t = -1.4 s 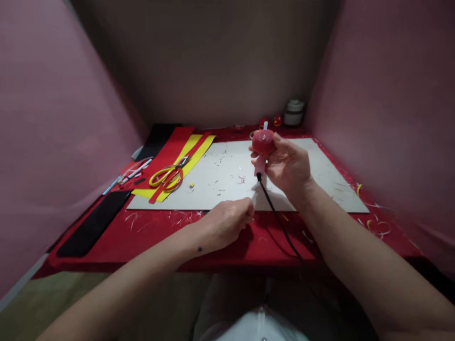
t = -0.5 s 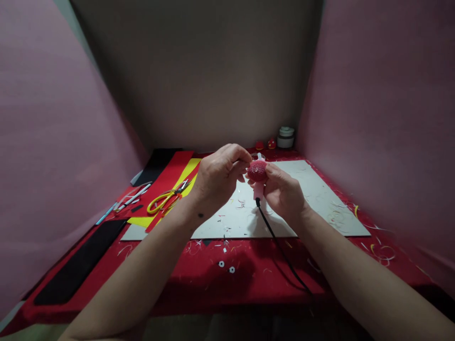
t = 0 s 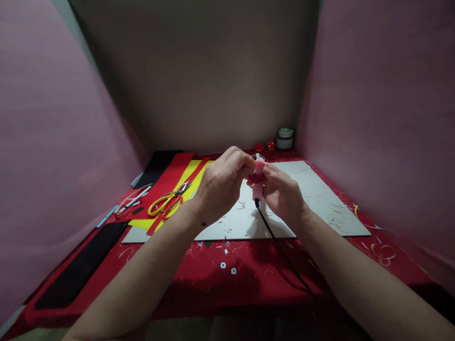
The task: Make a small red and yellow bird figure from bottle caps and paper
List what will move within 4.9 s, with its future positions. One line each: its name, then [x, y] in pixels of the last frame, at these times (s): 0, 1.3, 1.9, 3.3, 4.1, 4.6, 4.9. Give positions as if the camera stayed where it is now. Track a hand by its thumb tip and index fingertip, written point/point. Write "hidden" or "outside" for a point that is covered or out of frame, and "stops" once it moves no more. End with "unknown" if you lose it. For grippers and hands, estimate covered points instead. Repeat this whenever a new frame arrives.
left hand: [250, 164]/[254, 174] [254, 166]/[264, 165] [252, 169]/[266, 169] [255, 168]/[256, 176] [254, 167]/[255, 170] [253, 167]/[253, 177] [253, 168]/[253, 177]

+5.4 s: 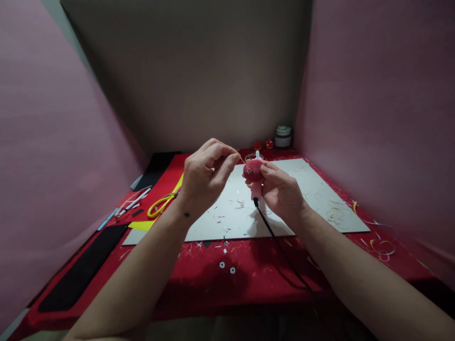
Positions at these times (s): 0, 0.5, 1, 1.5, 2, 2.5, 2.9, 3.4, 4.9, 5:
red and yellow bird figure: [253, 170] [254, 171] [255, 170] [254, 172] [246, 183] [242, 188] [259, 170] [273, 160] [269, 169] [269, 169]
pink hot glue gun: [256, 189] [257, 190] [256, 189] [254, 190] [246, 193] [239, 177] [222, 171] [215, 172] [234, 183] [234, 183]
left hand: [238, 157]/[239, 162] [199, 132]/[200, 128] unknown
right hand: [259, 167]/[253, 165] [260, 166]/[255, 165] [262, 166]/[256, 164] [263, 169]/[255, 162] [257, 179]/[245, 173] [252, 181]/[238, 177] [272, 163]/[261, 164] [282, 151]/[273, 154] [275, 161]/[268, 166] [275, 161]/[267, 166]

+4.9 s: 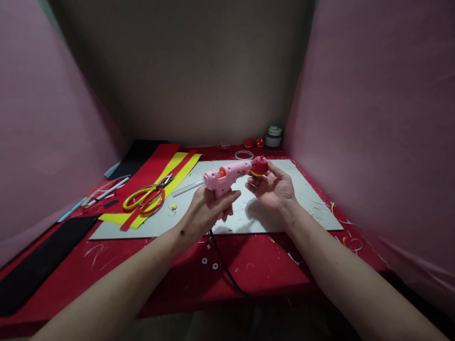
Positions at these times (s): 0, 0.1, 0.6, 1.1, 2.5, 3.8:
pink hot glue gun: [224, 178] [224, 178] [224, 178] [223, 178] [232, 186] [233, 186]

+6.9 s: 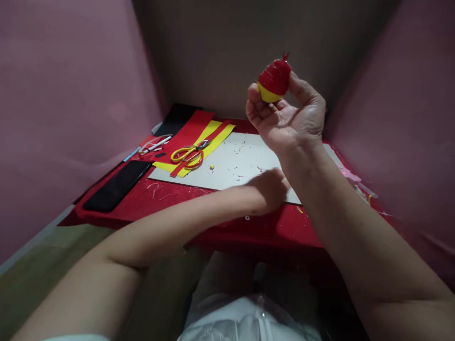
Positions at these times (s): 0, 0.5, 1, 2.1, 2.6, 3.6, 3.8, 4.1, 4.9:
red and yellow bird figure: [274, 81] [259, 135] [257, 139] [251, 147] [250, 147] [249, 149] [248, 149] [251, 146] [256, 145]
small white and black paper eye: [247, 217] [247, 217] [238, 209] [246, 138] [246, 139] [245, 141] [244, 142] [246, 140] [253, 138]
left hand: [276, 189]/[282, 185] [240, 204]/[242, 207] [236, 206]/[236, 209] [241, 137]/[248, 129] [242, 138]/[248, 125] [240, 139]/[248, 124] [239, 140]/[246, 123] [235, 131]/[237, 121] [246, 217]/[246, 221]
right hand: [289, 81]/[276, 82] [268, 129]/[262, 130] [265, 137]/[259, 137] [258, 143]/[249, 141] [257, 143]/[249, 141] [256, 144]/[248, 142] [256, 144]/[248, 142] [258, 143]/[249, 142] [265, 141]/[254, 139]

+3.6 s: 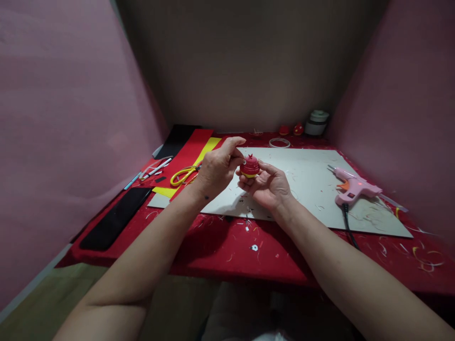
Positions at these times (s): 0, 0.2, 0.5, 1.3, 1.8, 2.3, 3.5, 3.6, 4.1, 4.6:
red and yellow bird figure: [250, 168] [249, 168] [251, 165] [257, 162] stops
small white and black paper eye: [244, 162] [243, 162] [246, 160] [252, 155] [251, 156] stops
small white and black paper eye: [255, 247] [255, 247] [255, 247] [258, 248] [250, 211] [249, 206] [252, 205] [253, 206] [251, 201] [249, 198]
left hand: [239, 159]/[246, 144] [238, 160]/[243, 142] [233, 152]/[233, 142] [254, 245]/[254, 250] [252, 216]/[254, 211] [252, 206]/[247, 204] [251, 206]/[255, 206] [253, 206]/[254, 208] [255, 204]/[260, 199] [253, 197]/[249, 194]
right hand: [256, 162]/[247, 160] [256, 162]/[247, 160] [259, 161]/[249, 160] [266, 157]/[254, 156] stops

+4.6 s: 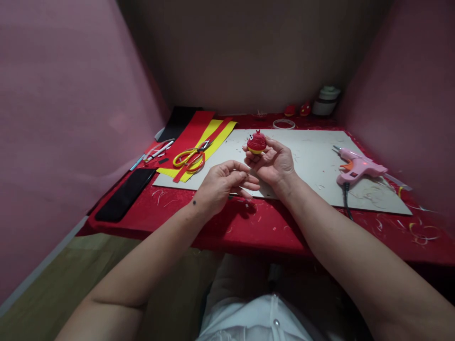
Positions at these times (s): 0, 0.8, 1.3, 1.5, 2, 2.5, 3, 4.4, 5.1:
small white and black paper eye: [247, 174] [252, 175] [252, 176] [252, 177] [251, 178] [250, 177] [250, 175] [252, 144] [252, 144]
left hand: [252, 174]/[248, 171] [253, 175]/[253, 173] [255, 177]/[252, 175] [258, 177]/[252, 174] [256, 178]/[247, 175] [254, 177]/[251, 175] [256, 175]/[249, 173] [248, 144]/[252, 143] [248, 142]/[243, 134]
right hand: [265, 138]/[256, 138] [264, 138]/[256, 139] [264, 138]/[256, 139] [264, 138]/[255, 139] [263, 140]/[256, 139] [264, 139]/[256, 138] [263, 140]/[256, 139] [259, 142]/[258, 137] [257, 143]/[253, 138]

